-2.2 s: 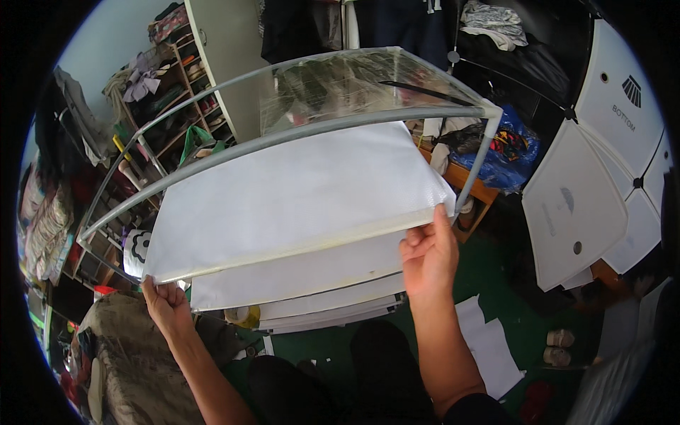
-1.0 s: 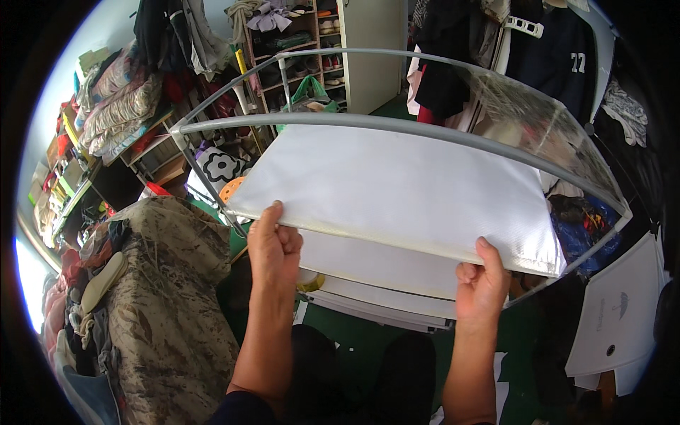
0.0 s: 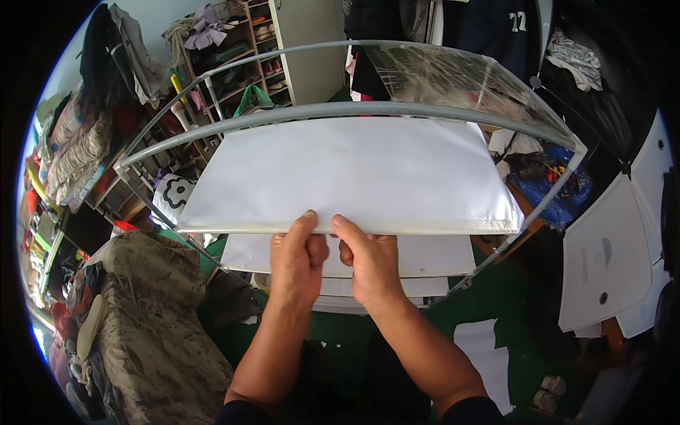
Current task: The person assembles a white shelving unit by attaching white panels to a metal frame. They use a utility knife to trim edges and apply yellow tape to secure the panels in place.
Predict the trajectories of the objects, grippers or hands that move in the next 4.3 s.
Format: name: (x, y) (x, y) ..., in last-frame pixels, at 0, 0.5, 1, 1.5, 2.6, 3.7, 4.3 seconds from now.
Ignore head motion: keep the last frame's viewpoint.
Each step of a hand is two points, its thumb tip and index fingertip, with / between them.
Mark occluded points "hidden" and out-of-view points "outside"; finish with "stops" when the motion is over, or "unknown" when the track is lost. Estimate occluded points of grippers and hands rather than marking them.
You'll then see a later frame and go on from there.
metal-frame shelving unit with white panels: (351, 191) (344, 193) (349, 193) (356, 195) (376, 185) (366, 198) (356, 183)
left hand: (307, 215)/(305, 231) (239, 216)/(240, 231) (292, 215)/(305, 214) (220, 220)/(231, 223) (258, 134)/(261, 145) (290, 165)/(288, 155) (263, 209)/(263, 197)
right hand: (340, 220)/(342, 224) (427, 215)/(432, 213) (361, 221)/(363, 225) (483, 236)/(473, 250) (477, 245)/(481, 245) (297, 323)/(303, 290) (370, 284)/(361, 274)

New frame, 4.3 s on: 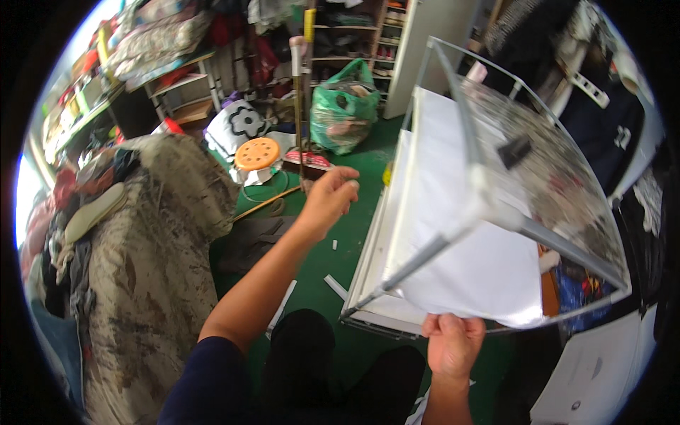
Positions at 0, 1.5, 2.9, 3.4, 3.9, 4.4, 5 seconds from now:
metal-frame shelving unit with white panels: (467, 218) (452, 207) (416, 198) stops
yellow tape roll: (389, 173) (293, 256) outside outside outside hidden outside
left hand: (358, 190)/(361, 178) (295, 284)/(287, 273) outside outside outside unknown
right hand: (444, 314)/(442, 302) (416, 329)/(415, 318) outside unknown

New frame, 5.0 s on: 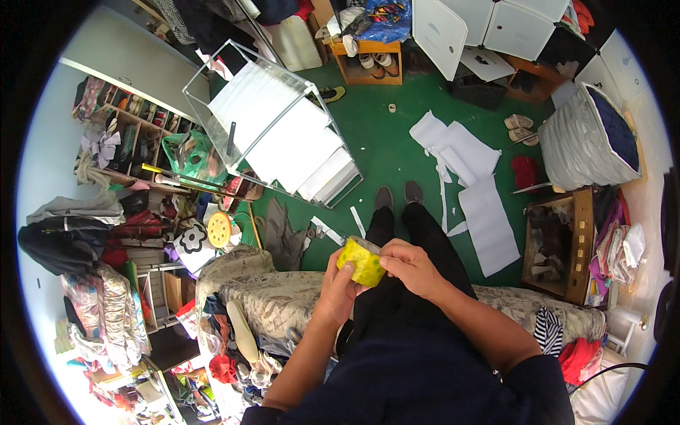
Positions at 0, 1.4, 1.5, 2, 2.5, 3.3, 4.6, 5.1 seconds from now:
yellow tape roll: (361, 261) (364, 256) (366, 256) (348, 204) (264, 89) stops
black utility knife blade: (231, 137) (231, 137) (231, 137) (231, 137) (232, 137) (310, 210) (269, 182) (272, 196)
left hand: (352, 264)/(354, 247) (372, 268)/(348, 242) (372, 268)/(348, 242) (289, 233)/(269, 216) (237, 143)/(225, 144) (307, 218)/(302, 215) (267, 197)/(261, 187) (264, 203)/(257, 194)
right hand: (383, 261)/(379, 263) (390, 255)/(382, 256) (389, 255)/(382, 255) (367, 218)/(366, 207) (272, 98)/(268, 91) (312, 214)/(309, 206) (277, 192)/(282, 190) (278, 199)/(282, 195)

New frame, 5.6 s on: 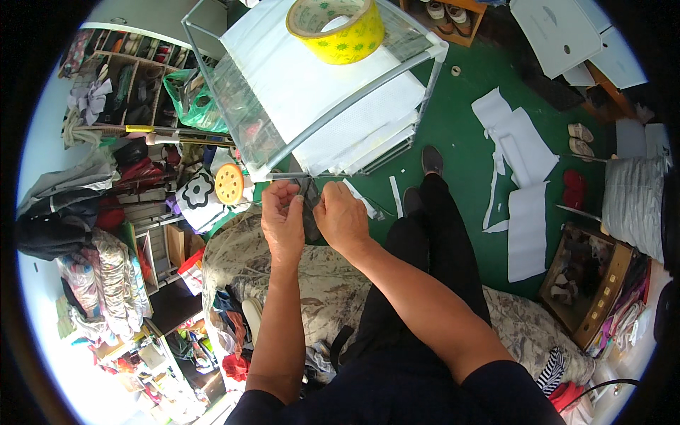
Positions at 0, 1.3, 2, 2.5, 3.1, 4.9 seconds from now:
black utility knife blade: hidden (368, 218) (370, 206) (371, 201) (435, 102) (459, 186)
left hand: (298, 199)/(288, 183) (313, 174)/(302, 170) (313, 184)/(306, 170) (309, 185)/(306, 174) (364, 201)/(362, 193) (424, 101)/(415, 75)
right hand: (322, 202)/(329, 200) (372, 234)/(380, 233) (374, 229)/(382, 227) (374, 215)/(383, 216) (441, 111)/(446, 111) (463, 198)/(468, 198)

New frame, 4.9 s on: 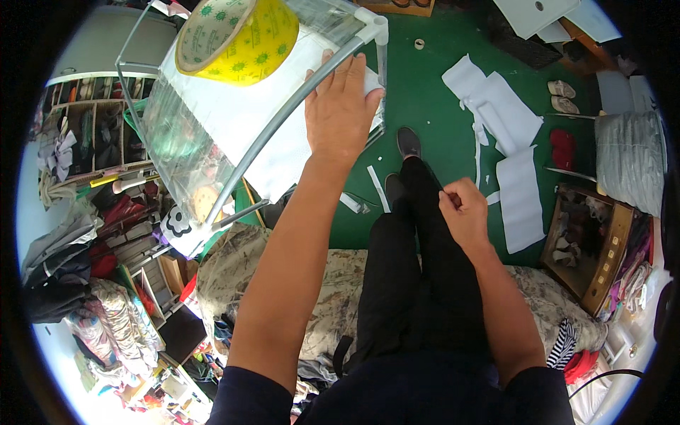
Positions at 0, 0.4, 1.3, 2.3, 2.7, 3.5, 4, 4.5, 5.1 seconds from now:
yellow tape roll: (237, 38) (237, 38) (237, 38) (303, 327) (331, 343) (312, 331) (319, 328) (321, 328) (311, 327)
black utility knife blade: (436, 181) (440, 167) (407, 83) (247, 70) stops
left hand: (378, 91)/(362, 63) (380, 90)/(363, 62) (301, 214)/(257, 179) (320, 344)/(290, 336) (334, 355)/(326, 343) (334, 344)/(315, 343) (337, 342)/(322, 341) (339, 344)/(322, 343) (338, 343)/(322, 346)
right hand: (442, 191)/(448, 190) (447, 185)/(452, 185) (433, 127)/(438, 98) (328, 338)/(301, 305) (339, 350)/(319, 331) (335, 344)/(345, 341) (344, 339)/(350, 335) (349, 334)/(357, 329) (348, 341)/(350, 346)

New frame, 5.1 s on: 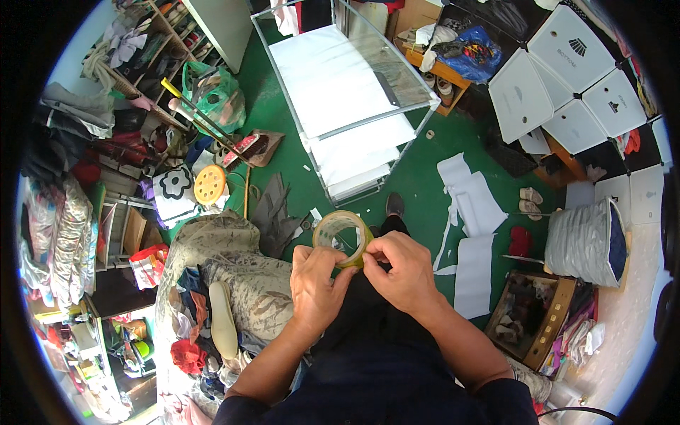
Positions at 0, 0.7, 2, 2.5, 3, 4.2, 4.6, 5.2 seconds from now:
yellow tape roll: (343, 240) (351, 243) (365, 271) (370, 285) (371, 285) (400, 262) (374, 275) (329, 264)
left hand: (350, 270)/(344, 260) (357, 269)/(348, 259) (360, 268)/(348, 268) (368, 270)/(358, 279) (361, 246)/(381, 263) (395, 289)/(384, 275) (377, 292)/(361, 269) (358, 297)/(358, 274)
right hand: (370, 254)/(376, 250) (383, 250)/(392, 247) (392, 272)/(383, 265) (392, 283)/(383, 278) (407, 264)/(413, 261) (428, 241)/(430, 236) (494, 222)/(496, 224) (623, 276)/(605, 295)

